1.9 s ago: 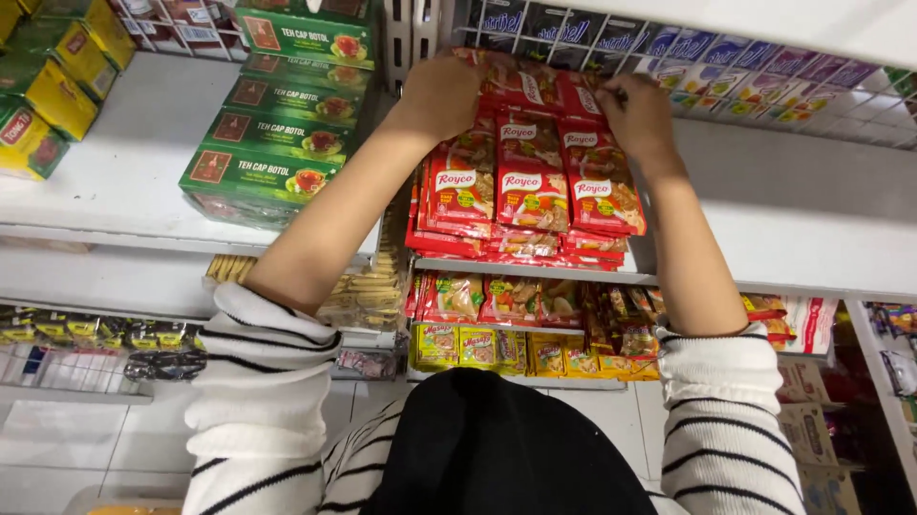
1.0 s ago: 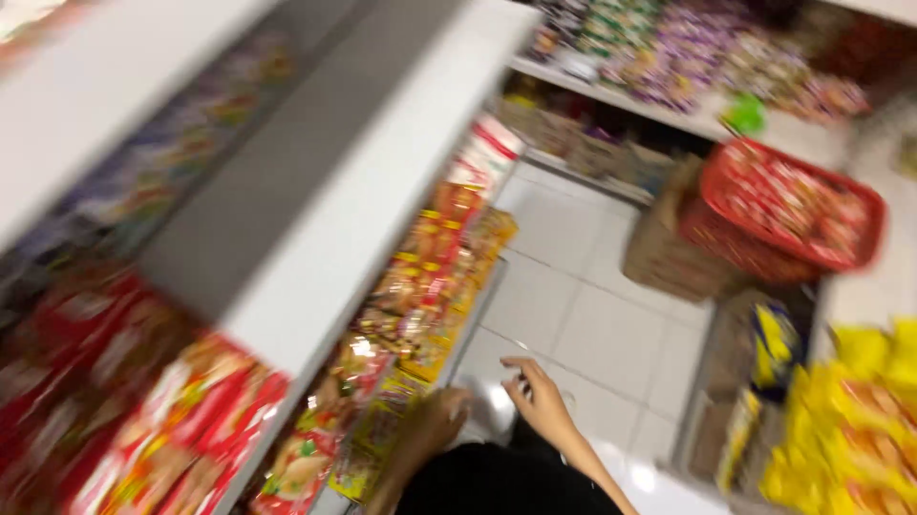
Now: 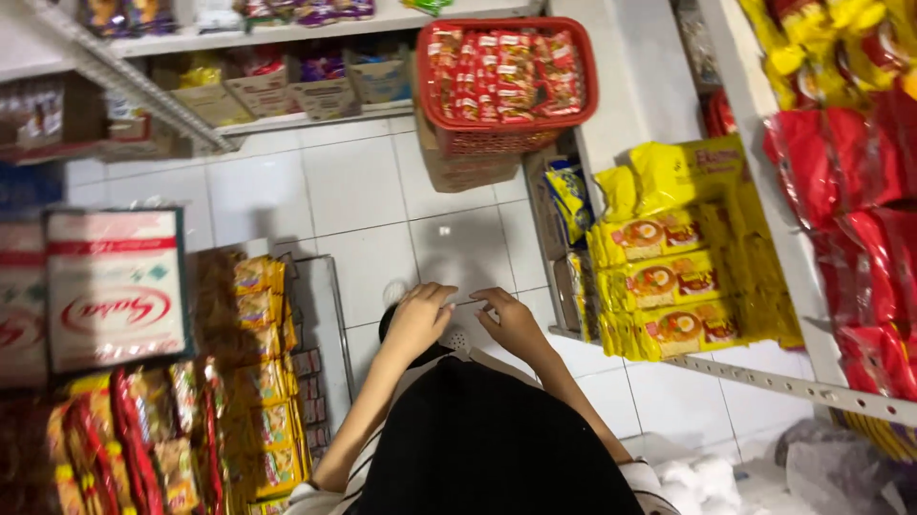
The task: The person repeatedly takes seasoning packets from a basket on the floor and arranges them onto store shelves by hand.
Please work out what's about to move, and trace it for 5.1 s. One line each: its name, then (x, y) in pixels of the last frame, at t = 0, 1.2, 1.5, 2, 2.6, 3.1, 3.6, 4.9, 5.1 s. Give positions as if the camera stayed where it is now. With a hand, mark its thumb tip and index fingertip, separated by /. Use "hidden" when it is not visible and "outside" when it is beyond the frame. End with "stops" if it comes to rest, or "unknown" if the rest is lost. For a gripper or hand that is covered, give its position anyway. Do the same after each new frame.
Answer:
red Royco seasoning packet strip: hidden (509, 107) (509, 107) (508, 110) (511, 113) (508, 115) (468, 134) (389, 272) (356, 330)
left hand: (451, 307)/(454, 291) (485, 139)/(491, 135) (497, 134)/(498, 136) (500, 134)/(498, 138) (506, 132)/(506, 139) (495, 157)/(499, 163) (451, 85)/(480, 94) (392, 318)/(392, 244) (345, 373)/(326, 347)
right hand: (476, 316)/(474, 298) (504, 149)/(507, 136) (520, 146)/(526, 128) (511, 159)/(508, 137) (544, 135)/(537, 141) (508, 146)/(501, 152) (486, 150)/(480, 148) (491, 284)/(436, 278) (454, 314)/(421, 287)

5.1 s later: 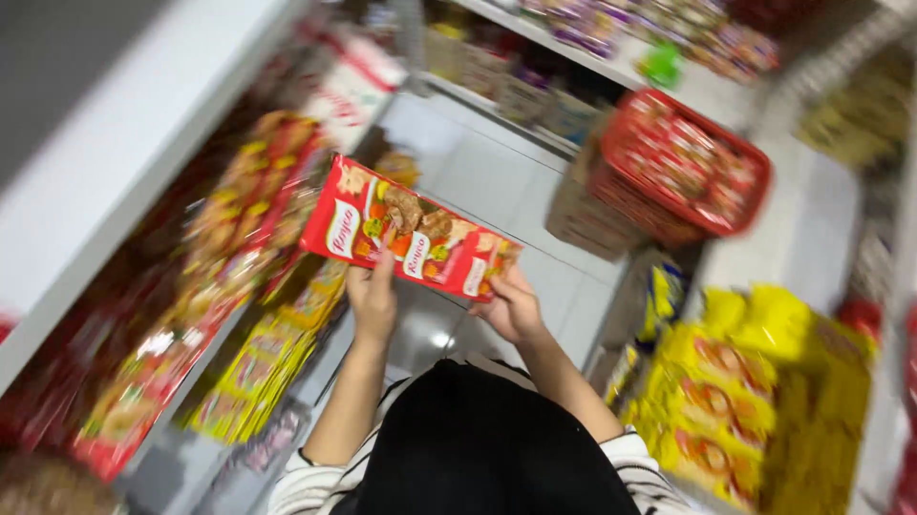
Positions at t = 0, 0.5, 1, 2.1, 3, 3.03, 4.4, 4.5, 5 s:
red Royco seasoning packet strip: (410, 237) (113, 418) outside hidden hidden hidden hidden hidden hidden
red Royco seasoning packet strip: hidden hidden hidden hidden hidden hidden (650, 227) (652, 218) (674, 215)
left hand: (387, 253)/(386, 225) outside outside (322, 499)/(331, 476) (563, 364)/(573, 353) (566, 356)/(575, 345) (643, 249)/(638, 254) (646, 242)/(639, 240) (675, 200)/(659, 219)
right hand: (496, 273)/(483, 239) (197, 325)/(183, 287) outside (377, 466)/(375, 443) (556, 370)/(554, 357) (559, 364)/(557, 351) (648, 238)/(648, 242) (648, 234)/(648, 241) (690, 217)/(682, 220)

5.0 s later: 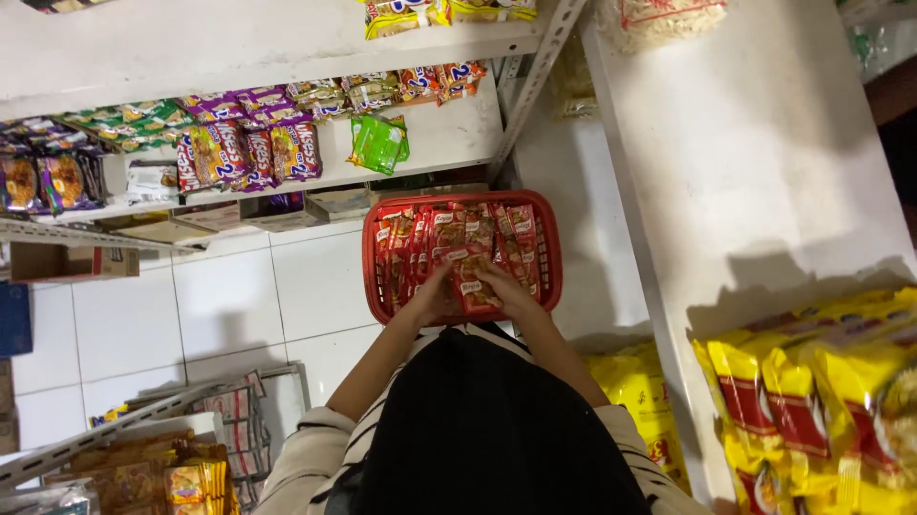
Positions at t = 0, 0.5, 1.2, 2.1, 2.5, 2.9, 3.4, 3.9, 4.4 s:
red Royco seasoning packet strip: (467, 260) (406, 319) (344, 460) outside outside outside outside outside hidden
left hand: (452, 261)/(459, 270) (390, 312)/(429, 304) (281, 479)/(358, 425) outside outside outside outside outside outside
right hand: (475, 270)/(479, 258) (442, 349)/(454, 315) (403, 460)/(423, 414) outside/(430, 487) outside outside outside outside outside

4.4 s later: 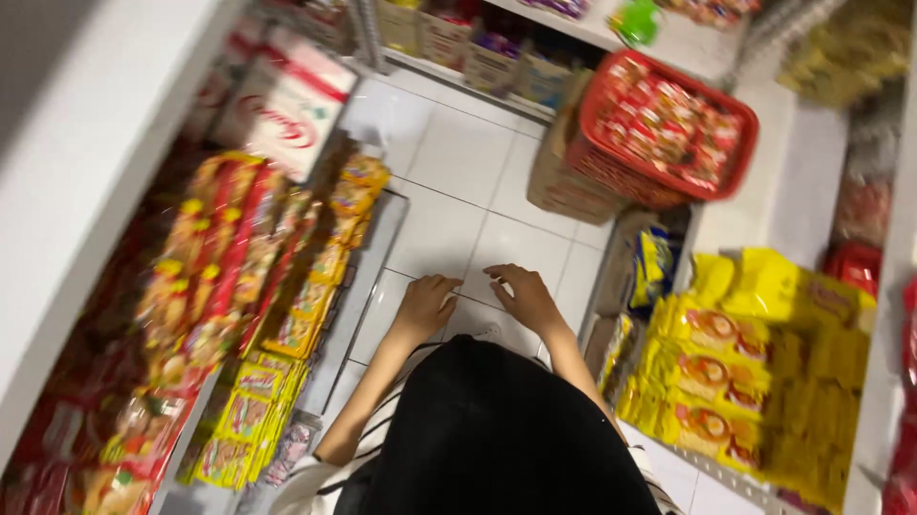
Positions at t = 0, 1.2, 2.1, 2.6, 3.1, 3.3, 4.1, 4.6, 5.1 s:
red Royco seasoning packet strip: hidden (634, 119) (634, 119) (634, 119) (634, 119) (634, 119) (618, 117) (599, 96) (598, 121)
left hand: (455, 298)/(462, 282) (591, 151)/(590, 151) (603, 142)/(586, 152) (595, 146)/(598, 153) (574, 161)/(580, 158) (564, 172)/(576, 164) (576, 169)/(578, 166) (588, 96)/(605, 114) (579, 106)/(609, 120)
right hand: (492, 286)/(485, 274) (617, 160)/(620, 154) (611, 137)/(600, 143) (613, 147)/(602, 158) (605, 160)/(619, 143) (598, 161)/(609, 146) (617, 137)/(625, 124) (591, 127)/(599, 104) (606, 76)/(620, 39)

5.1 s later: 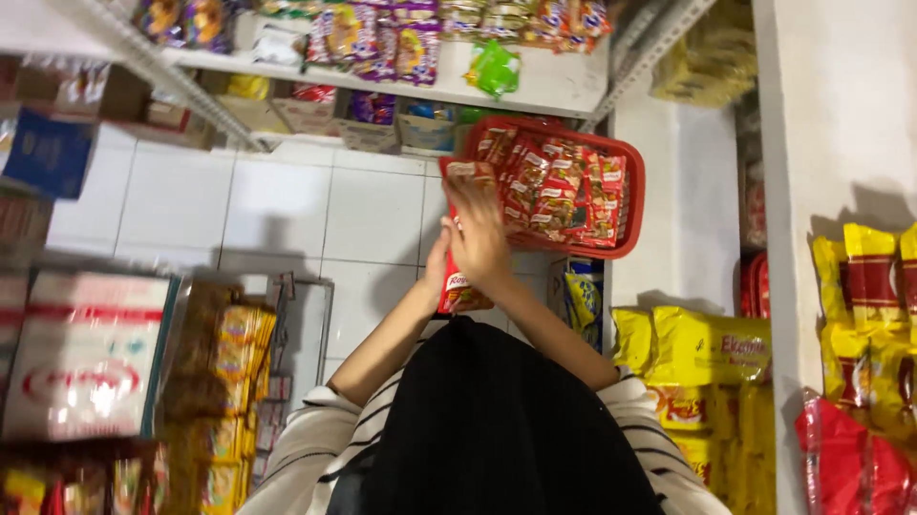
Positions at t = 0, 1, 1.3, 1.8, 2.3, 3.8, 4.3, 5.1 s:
red Royco seasoning packet strip: (467, 236) (336, 424) outside outside outside hidden hidden hidden
left hand: (441, 224)/(484, 220) (351, 479)/(323, 442) outside outside outside (494, 416)/(498, 386) (521, 296)/(526, 275) (534, 210)/(518, 212)
right hand: (447, 220)/(450, 180) (398, 427)/(380, 423) outside outside outside (537, 420)/(530, 394) (575, 321)/(572, 303) (522, 238)/(525, 234)

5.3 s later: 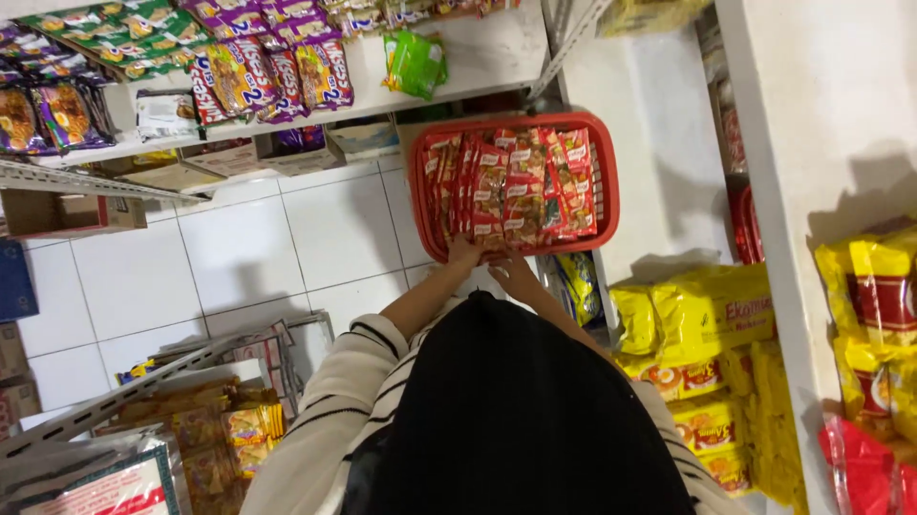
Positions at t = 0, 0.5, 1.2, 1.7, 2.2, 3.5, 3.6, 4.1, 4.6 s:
red Royco seasoning packet strip: hidden hidden (507, 190) (536, 231) (542, 251) outside outside outside outside
left hand: (497, 237)/(470, 228) (484, 231)/(470, 227) (479, 228)/(475, 211) (519, 267)/(524, 250) (536, 246)/(559, 222) outside outside outside outside
right hand: (484, 268)/(486, 261) (491, 273)/(489, 262) (499, 275)/(496, 261) (561, 221)/(551, 200) (571, 285)/(610, 225) outside outside outside outside

